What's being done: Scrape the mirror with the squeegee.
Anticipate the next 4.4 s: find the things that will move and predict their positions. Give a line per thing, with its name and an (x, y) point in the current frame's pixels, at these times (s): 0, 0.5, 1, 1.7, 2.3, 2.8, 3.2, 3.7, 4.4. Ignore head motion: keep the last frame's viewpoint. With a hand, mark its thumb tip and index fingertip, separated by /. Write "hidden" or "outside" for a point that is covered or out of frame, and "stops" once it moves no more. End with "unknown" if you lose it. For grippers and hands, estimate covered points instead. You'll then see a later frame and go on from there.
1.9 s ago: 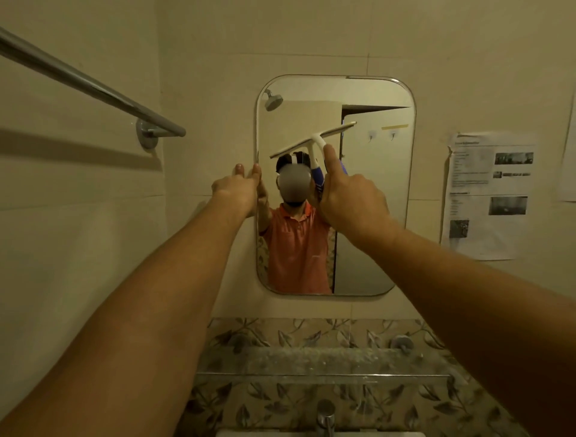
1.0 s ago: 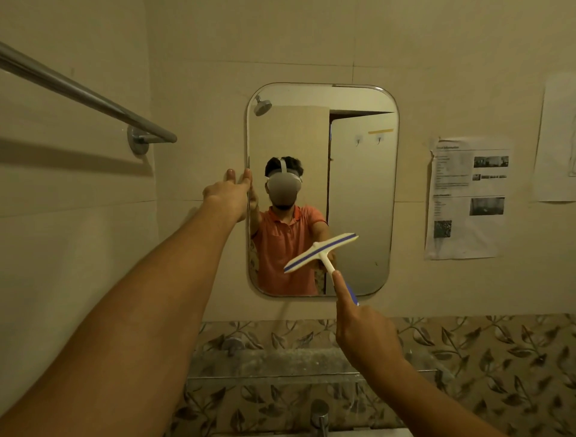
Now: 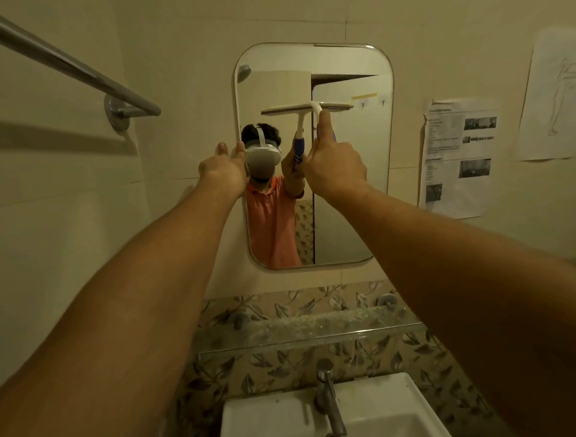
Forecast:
white squeegee with blue handle: (320, 115) (318, 193) (320, 235) (310, 122) (312, 192) (327, 247) (371, 184) (401, 103) (362, 175)
left hand: (228, 183)/(240, 140) (231, 182)/(240, 142) (233, 187)/(239, 143) (227, 179)/(241, 141) (229, 180)/(240, 142) (233, 180)/(240, 141) (235, 185)/(239, 142) (239, 180)/(241, 138) (244, 182)/(241, 138)
right hand: (312, 151)/(327, 106) (315, 229)/(328, 192) (325, 271)/(334, 234) (310, 145)/(319, 111) (316, 231)/(323, 191) (333, 283)/(341, 248) (365, 204)/(377, 178) (392, 118)/(416, 96) (350, 198)/(372, 169)

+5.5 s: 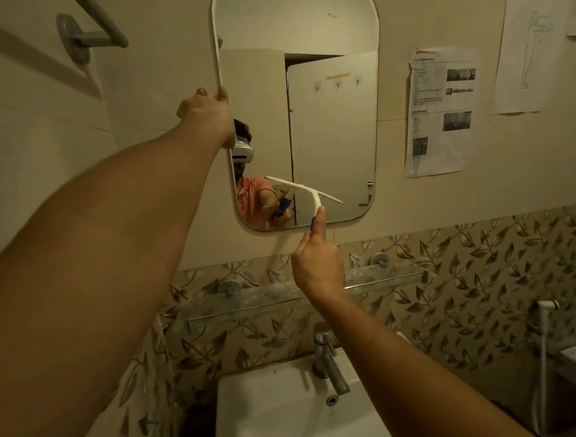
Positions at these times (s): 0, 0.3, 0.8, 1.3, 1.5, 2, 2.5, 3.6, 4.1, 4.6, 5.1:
white squeegee with blue handle: (318, 204) (305, 224) (291, 240) (314, 252) (355, 187) (394, 29) (383, 63) (370, 174) (354, 222) (385, 188) (373, 188)
right hand: (309, 233)/(327, 203) (294, 255)/(315, 223) (282, 272)/(299, 239) (313, 267)/(314, 245) (351, 198)/(350, 191) (391, 43)/(398, 30) (378, 80)/(391, 56) (364, 196)/(380, 175) (346, 244)/(363, 223) (377, 205)/(390, 195) (363, 204)/(380, 199)

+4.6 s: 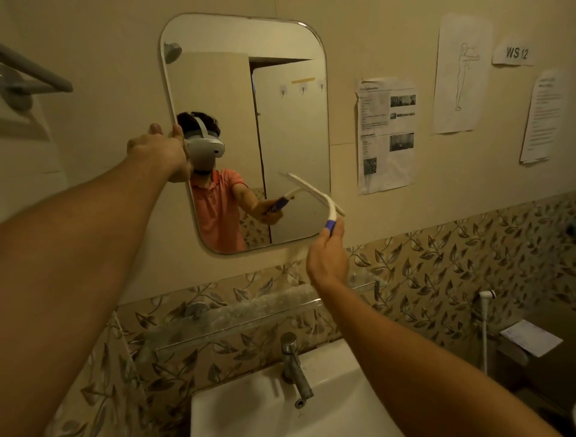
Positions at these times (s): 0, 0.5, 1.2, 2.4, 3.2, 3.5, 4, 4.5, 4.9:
white squeegee with blue handle: (333, 212) (323, 211) (278, 154) (274, 117) (250, 70) (226, 14) (238, 86) (248, 157) (253, 189)
left hand: (189, 170)/(177, 123) (180, 171)/(175, 123) (171, 173)/(169, 127) (181, 172)/(172, 122) (188, 171)/(174, 125) (184, 166)/(171, 118) (176, 175)/(169, 119) (170, 177)/(170, 121) (179, 175)/(173, 121)
right hand: (326, 229)/(338, 217) (314, 227)/(331, 220) (273, 180)/(282, 169) (268, 143)/(282, 125) (252, 92)/(255, 63) (231, 40)/(231, 4) (236, 118)/(240, 78) (248, 183)/(253, 149) (255, 224)/(262, 185)

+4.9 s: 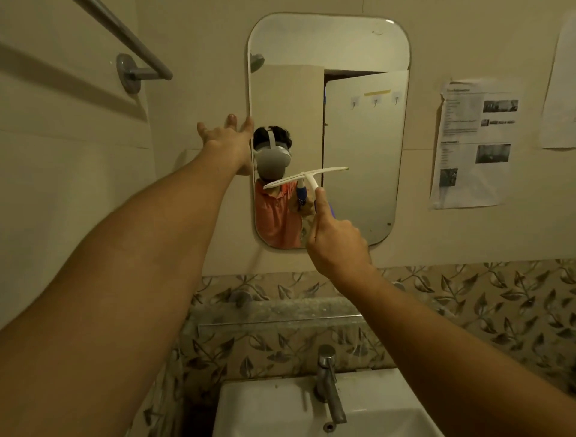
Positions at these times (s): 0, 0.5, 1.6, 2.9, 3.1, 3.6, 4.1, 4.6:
white squeegee with blue handle: (315, 186) (335, 246) (301, 204) (421, 221) (428, 163) (393, 204) (360, 251) (382, 160)
left hand: (246, 167)/(249, 117) (264, 170)/(250, 119) (242, 160)/(248, 118) (241, 169)/(243, 123) (247, 171)/(247, 124) (256, 173)/(248, 119) (261, 172)/(250, 119) (256, 167)/(249, 119)
right hand: (313, 221)/(325, 182) (348, 283)/(350, 244) (325, 230)/(313, 199) (448, 247)/(443, 213) (435, 203)/(447, 167) (381, 235)/(405, 212) (340, 278)/(364, 261) (372, 193)/(389, 165)

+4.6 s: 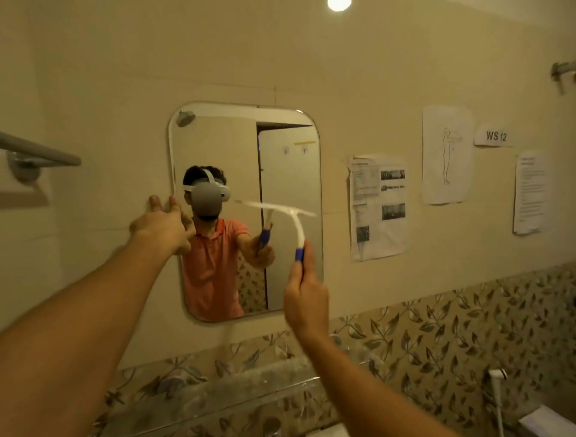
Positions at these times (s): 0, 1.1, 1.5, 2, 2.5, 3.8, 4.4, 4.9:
white squeegee with blue handle: (300, 232) (295, 236) (286, 288) (288, 237) (270, 321) (286, 305) (309, 291) (329, 256)
left hand: (180, 241)/(170, 192) (177, 243)/(169, 193) (177, 244)/(167, 192) (180, 240)/(169, 190) (176, 242)/(170, 190) (178, 241)/(171, 193) (180, 237)/(169, 196) (230, 229)/(219, 232)
right hand: (294, 264)/(307, 237) (290, 264)/(303, 236) (286, 312)/(296, 284) (284, 265)/(299, 240) (264, 355)/(281, 324) (291, 338)/(299, 310) (313, 319)/(317, 310) (333, 285)/(340, 280)

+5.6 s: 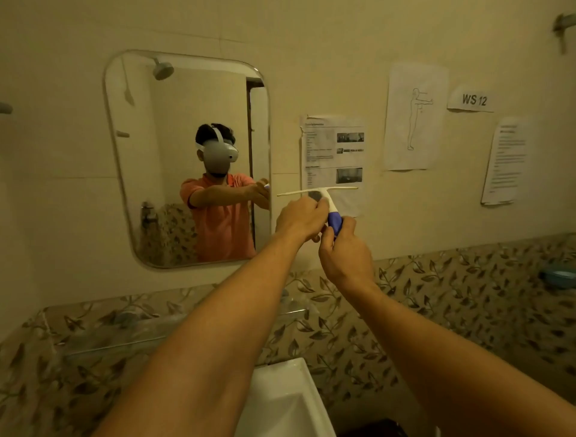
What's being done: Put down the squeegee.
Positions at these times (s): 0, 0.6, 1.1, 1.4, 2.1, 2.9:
white squeegee with blue handle: (331, 205) (387, 240) (400, 301) (410, 330) (414, 413) outside
left hand: (324, 198)/(321, 222) (387, 238)/(385, 253) (401, 298)/(397, 314) (409, 329)/(409, 345) (418, 421)/(418, 434) outside
right hand: (329, 227)/(337, 225) (388, 259)/(395, 258) (404, 321)/(410, 319) (414, 351)/(419, 348) outside/(428, 436) outside

